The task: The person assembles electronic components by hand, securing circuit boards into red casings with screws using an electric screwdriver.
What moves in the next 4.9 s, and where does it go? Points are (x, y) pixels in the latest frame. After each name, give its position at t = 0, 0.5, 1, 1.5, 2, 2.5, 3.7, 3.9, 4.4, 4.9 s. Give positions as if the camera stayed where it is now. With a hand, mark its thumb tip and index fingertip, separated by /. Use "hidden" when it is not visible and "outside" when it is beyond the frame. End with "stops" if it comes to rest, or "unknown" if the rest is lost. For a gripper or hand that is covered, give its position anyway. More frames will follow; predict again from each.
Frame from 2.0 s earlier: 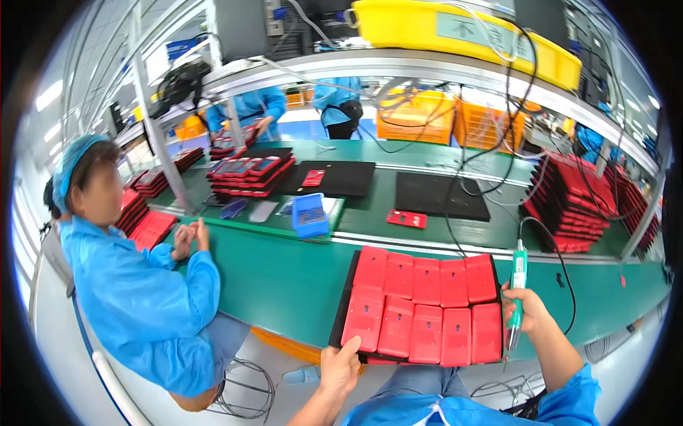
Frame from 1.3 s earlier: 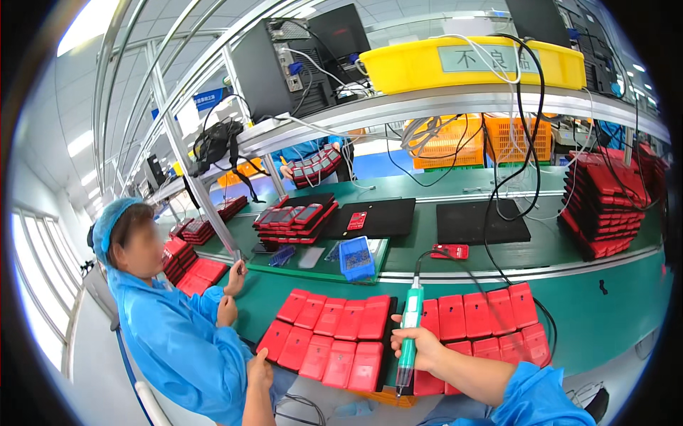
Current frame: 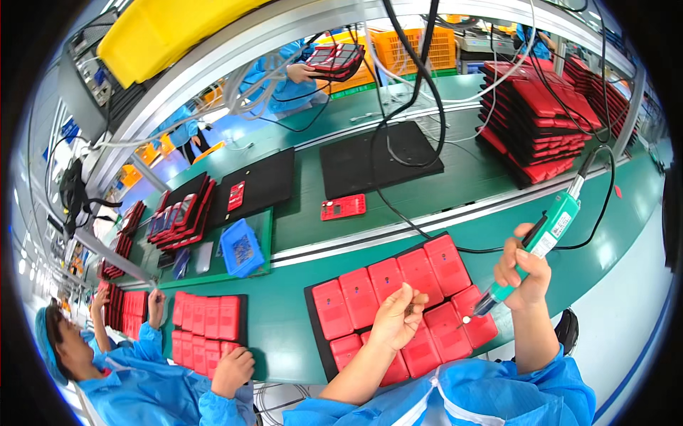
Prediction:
green electric screwdriver: (537, 245) (543, 283) (534, 291) (535, 290) (535, 291) (536, 292) (560, 393) (560, 390) (560, 316) (534, 309)
left hand: (404, 287)/(414, 294) (439, 332)/(428, 336) (443, 336)/(434, 334) (447, 342)/(440, 339) (447, 339)/(440, 338) (446, 340)/(440, 338) (421, 338)/(415, 336) (417, 335)/(413, 335) (435, 331)/(433, 331) (440, 337)/(436, 335)
right hand: (523, 255)/(520, 228) (525, 284)/(531, 260) (500, 301)/(510, 279) (499, 304)/(510, 283) (514, 296)/(520, 277) (511, 302)/(519, 281) (519, 425)/outside outside (540, 342)/(552, 313) (510, 324)/(520, 302)

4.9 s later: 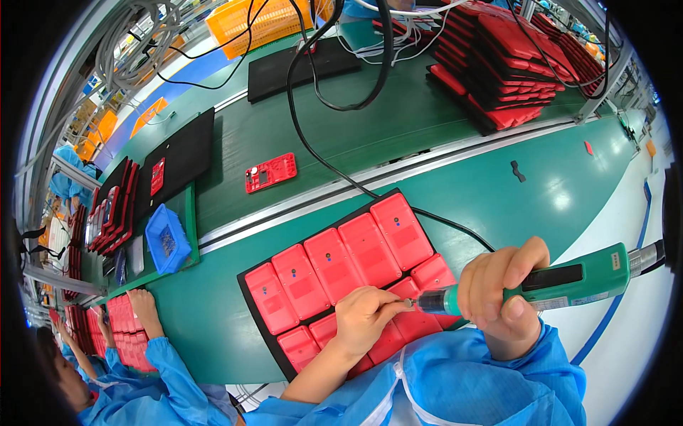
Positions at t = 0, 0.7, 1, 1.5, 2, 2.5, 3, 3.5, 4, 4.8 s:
green electric screwdriver: (542, 284) (534, 276) (532, 266) (512, 233) (498, 223) (503, 216) (492, 214) (487, 211) (515, 212) (533, 278)
handful of small screws: hidden hidden hidden (348, 279) (346, 286) (350, 280) (344, 284) (362, 290) hidden hidden
left hand: (404, 302)/(398, 300) (409, 308)/(404, 303) (408, 299)/(401, 293) (341, 269)/(343, 259) (333, 263)/(346, 257) (341, 262)/(350, 256) (332, 262)/(347, 260) (359, 265)/(366, 264) (357, 269)/(362, 265) (397, 287)/(388, 292)
right hand: (507, 308)/(520, 273) (484, 291)/(494, 267) (491, 266)/(497, 243) (462, 226)/(472, 214) (447, 220)/(457, 208) (456, 210)/(465, 202) (428, 214)/(443, 209) (421, 216)/(438, 213) (443, 216)/(454, 175) (512, 281)/(517, 248)

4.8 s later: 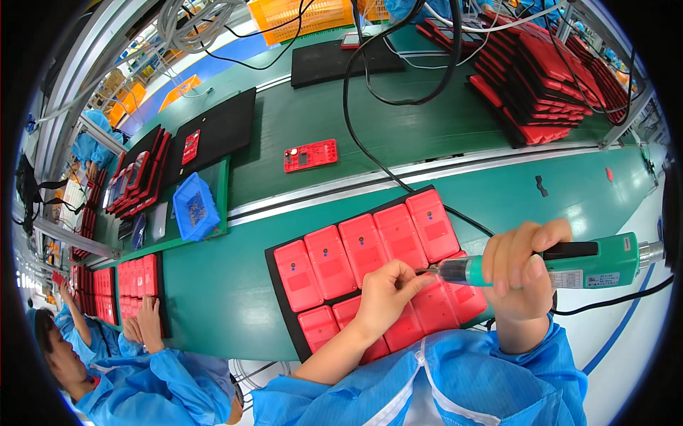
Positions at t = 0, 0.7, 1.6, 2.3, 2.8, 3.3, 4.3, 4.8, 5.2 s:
green electric screwdriver: (555, 264) (545, 279) (531, 253) (495, 236) (488, 230) (477, 227) (508, 281) (463, 237) (428, 224)
handful of small screws: hidden hidden hidden (363, 262) (362, 259) (367, 264) (347, 296) (336, 312) (332, 311)
left hand: (423, 277)/(413, 281) (418, 284)/(414, 280) (405, 266)/(401, 267) (358, 244)/(366, 237) (351, 243)/(362, 238) (354, 237)/(368, 247) (368, 246)/(387, 259) (323, 291)/(331, 284) (315, 294)/(333, 286)
right hand: (539, 263)/(543, 238) (487, 285)/(505, 262) (476, 248)/(490, 230) (433, 234)/(445, 221) (428, 230)/(444, 223) (413, 229)/(427, 225) (454, 277)/(473, 257) (396, 239)/(409, 229) (366, 236)/(380, 223)

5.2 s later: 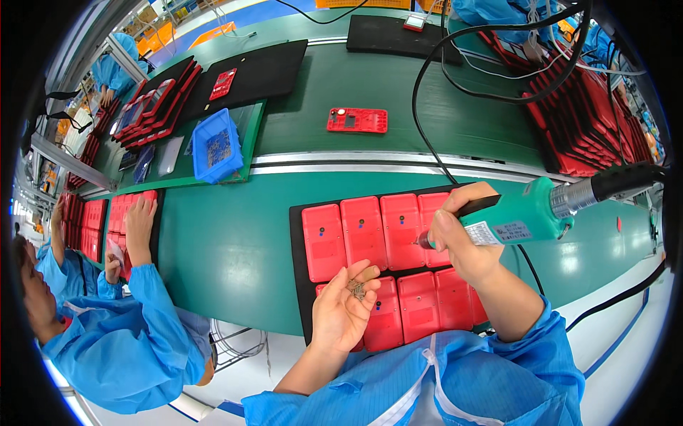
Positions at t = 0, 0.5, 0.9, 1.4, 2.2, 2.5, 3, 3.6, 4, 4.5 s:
green electric screwdriver: (502, 218) (495, 216) (490, 230) (487, 224) (491, 219) (539, 277) (531, 324) (523, 331) (525, 335) (520, 336)
left hand: (343, 266)/(363, 262) (348, 272)/(366, 261) (353, 273)/(367, 261) (349, 272)/(365, 260) (350, 269)/(367, 265) (361, 268)/(379, 274) (366, 267)/(384, 280) (367, 270)/(385, 287) (366, 272)/(382, 281) (371, 272)/(387, 292)
right hand: (437, 215)/(453, 206) (424, 217)/(442, 206) (416, 230)/(432, 214) (417, 224)/(433, 211) (426, 218)/(443, 213) (490, 268)/(502, 252) (469, 325)/(497, 308) (461, 333)/(488, 315) (480, 342)/(499, 310) (456, 346)/(481, 319)

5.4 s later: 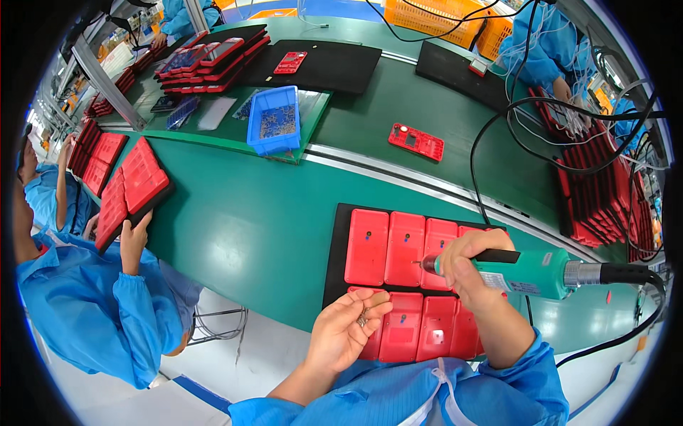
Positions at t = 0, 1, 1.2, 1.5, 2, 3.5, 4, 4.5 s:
green electric screwdriver: (510, 271) (500, 245) (499, 251) (536, 280) (556, 322) (544, 343) (536, 347) (512, 351)
left hand: (355, 297)/(369, 293) (347, 293)/(362, 304) (356, 289)/(369, 302) (375, 286)/(388, 296) (378, 285)/(390, 291) (383, 286)/(404, 303) (386, 290)/(402, 310) (367, 285)/(391, 291)
right hand: (454, 262)/(468, 252) (444, 236)/(459, 235) (442, 241)/(457, 238) (510, 269)/(522, 252) (549, 326)/(555, 302) (493, 356)/(519, 331) (487, 359)/(511, 337) (468, 357)/(495, 337)

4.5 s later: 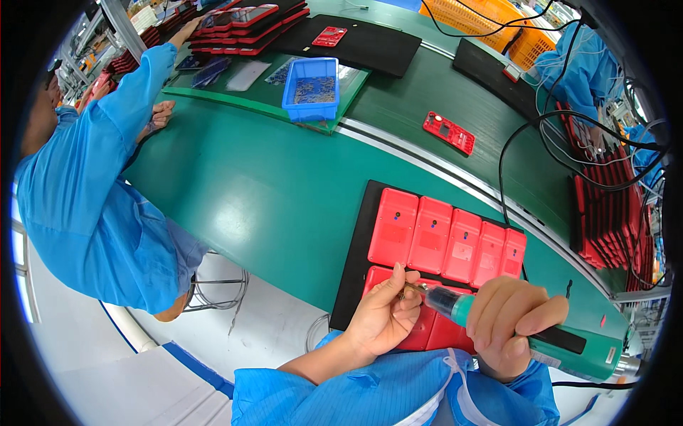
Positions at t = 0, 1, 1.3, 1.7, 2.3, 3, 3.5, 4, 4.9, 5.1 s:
green electric screwdriver: (544, 339) (537, 348) (523, 282) (504, 257) (498, 249) (489, 215) (505, 272) (494, 353) (489, 405) (487, 404)
handful of small screws: hidden hidden (390, 313) (378, 320) (368, 310) (350, 312) (337, 313) (345, 324) (356, 344) (359, 348)
left hand: (391, 266)/(415, 275) (390, 269)/(413, 280) (383, 286)/(404, 283) (375, 294)/(396, 293) (361, 288)/(376, 285) (343, 282)/(356, 268) (327, 289)/(340, 296) (340, 295)/(356, 305) (363, 324)/(375, 328) (354, 324)/(374, 315)
right hand: (502, 343)/(530, 323) (499, 361)/(524, 340) (486, 271)/(505, 256) (449, 245)/(464, 230) (440, 239)/(450, 224) (427, 207)/(441, 209) (455, 251)/(468, 239) (461, 359)/(482, 334) (455, 412)/(478, 397) (455, 408)/(478, 394)

